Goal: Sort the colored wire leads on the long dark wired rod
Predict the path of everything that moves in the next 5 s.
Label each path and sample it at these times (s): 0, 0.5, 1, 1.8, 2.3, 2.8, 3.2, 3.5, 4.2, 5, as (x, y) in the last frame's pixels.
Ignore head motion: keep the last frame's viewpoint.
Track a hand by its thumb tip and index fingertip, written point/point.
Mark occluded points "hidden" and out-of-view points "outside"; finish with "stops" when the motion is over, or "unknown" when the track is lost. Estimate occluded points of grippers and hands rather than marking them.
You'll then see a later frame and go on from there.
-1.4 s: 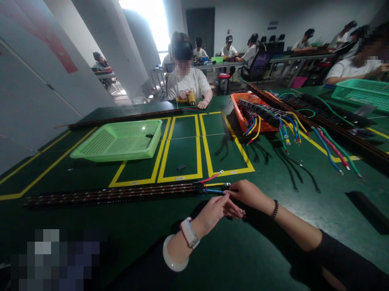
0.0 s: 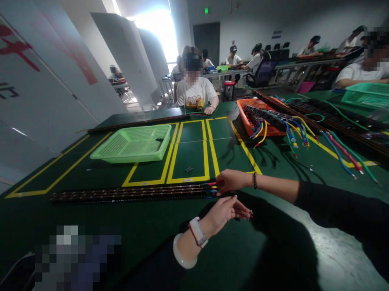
left hand: (236, 196)/(248, 208) (228, 196)/(229, 191) (219, 186)/(224, 187) (219, 185)/(230, 188) (221, 185)/(231, 187) (222, 184)/(232, 188) (221, 184)/(231, 187) (220, 184)/(230, 184) (221, 184)/(231, 191) (221, 184)/(231, 187)
right hand: (219, 195)/(224, 189) (218, 192)/(224, 190) (222, 193)/(221, 192) (235, 194)/(235, 191) (227, 176)/(232, 183) (216, 160)/(221, 166) (224, 171)/(229, 177) (232, 188)/(239, 192) (230, 177)/(234, 182) (235, 194)/(241, 197)

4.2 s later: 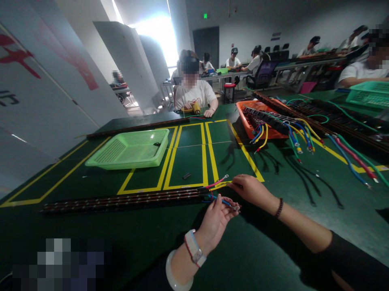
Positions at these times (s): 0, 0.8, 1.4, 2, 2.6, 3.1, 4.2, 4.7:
bunch of colored wire leads: (220, 194) (220, 194) (219, 194) (218, 194) (217, 193) (215, 193) (213, 197) (213, 198)
left hand: (220, 194)/(230, 201) (220, 194)/(231, 197) (219, 193)/(233, 195) (236, 205)/(242, 228) (237, 205)/(240, 228) (237, 206)/(240, 228) (223, 195)/(231, 195) (222, 194)/(226, 193)
right hand: (230, 184)/(234, 190) (235, 203)/(242, 207) (232, 199)/(236, 205) (231, 201)/(241, 209) (224, 199)/(219, 180) (221, 202)/(226, 196) (225, 200)/(225, 199) (226, 201)/(219, 192)

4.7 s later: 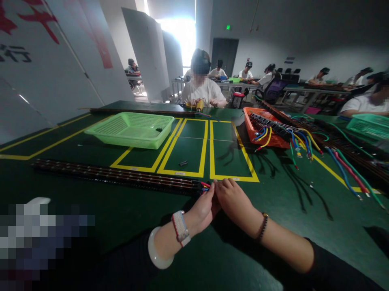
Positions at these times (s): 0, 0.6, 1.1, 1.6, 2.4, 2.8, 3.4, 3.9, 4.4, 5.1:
bunch of colored wire leads: (206, 187) (215, 188) (216, 187) (217, 188) (216, 187) (217, 184) stops
left hand: (216, 184)/(221, 184) (216, 184)/(224, 189) (217, 182)/(229, 189) (221, 189)/(233, 194) (220, 186)/(230, 187) (220, 185)/(228, 192) (221, 186)/(228, 189) (219, 186)/(232, 187) (219, 185)/(230, 188) (225, 193)/(232, 204)
right hand: (219, 192)/(213, 184) (229, 193)/(233, 195) (223, 174)/(226, 182) (222, 170)/(224, 177) (226, 194)/(237, 201) (226, 179)/(236, 185) (227, 184)/(235, 187) (228, 190)/(237, 193) (227, 189)/(234, 194) (225, 189)/(234, 195)

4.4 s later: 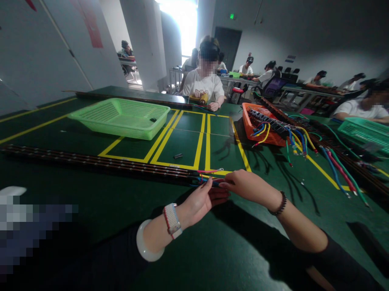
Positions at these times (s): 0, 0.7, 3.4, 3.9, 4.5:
long dark wired rod: (108, 164) (109, 165) (119, 165) stops
left hand: (214, 180)/(225, 183) (220, 187)/(227, 199) (290, 270)/(275, 284) (229, 200)/(234, 206) (214, 178)/(221, 178)
right hand: (222, 184)/(228, 189) (220, 183)/(228, 190) (215, 178)/(213, 172) (205, 186)/(213, 182) (209, 180)/(214, 182)

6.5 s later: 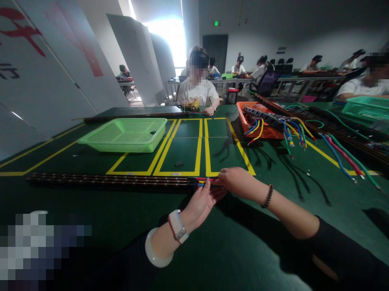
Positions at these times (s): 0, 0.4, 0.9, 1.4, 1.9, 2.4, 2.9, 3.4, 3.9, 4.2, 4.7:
left hand: (212, 178)/(218, 180) (212, 178)/(220, 182) (213, 179)/(220, 182) (213, 179)/(221, 181) (210, 179)/(218, 186) (211, 180)/(217, 184) (211, 179)/(217, 182) (228, 194)/(229, 213) stops
right hand: (217, 181)/(223, 183) (214, 174)/(217, 180) (215, 175)/(221, 176) (217, 184)/(226, 186) (216, 175)/(226, 179) (215, 178)/(226, 178) (216, 186)/(227, 189) (215, 184)/(229, 190) (216, 186)/(228, 189) (216, 187)/(229, 188) (212, 178)/(213, 168)

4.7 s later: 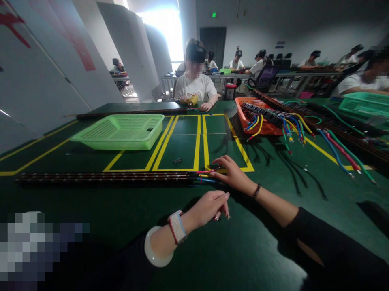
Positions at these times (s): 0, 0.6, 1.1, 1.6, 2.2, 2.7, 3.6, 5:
left hand: (230, 193)/(228, 210) (230, 193)/(230, 212) (219, 181)/(226, 195) (210, 176)/(218, 180) (211, 178)/(215, 179) (210, 176)/(215, 180) (210, 175)/(220, 179) (211, 175)/(221, 179)
right hand: (211, 174)/(212, 165) (208, 185)/(210, 178) (211, 179)/(217, 181) (211, 182)/(214, 183) (212, 184)/(209, 182) (214, 184)/(219, 182) (216, 179)/(223, 182) (217, 173)/(227, 182)

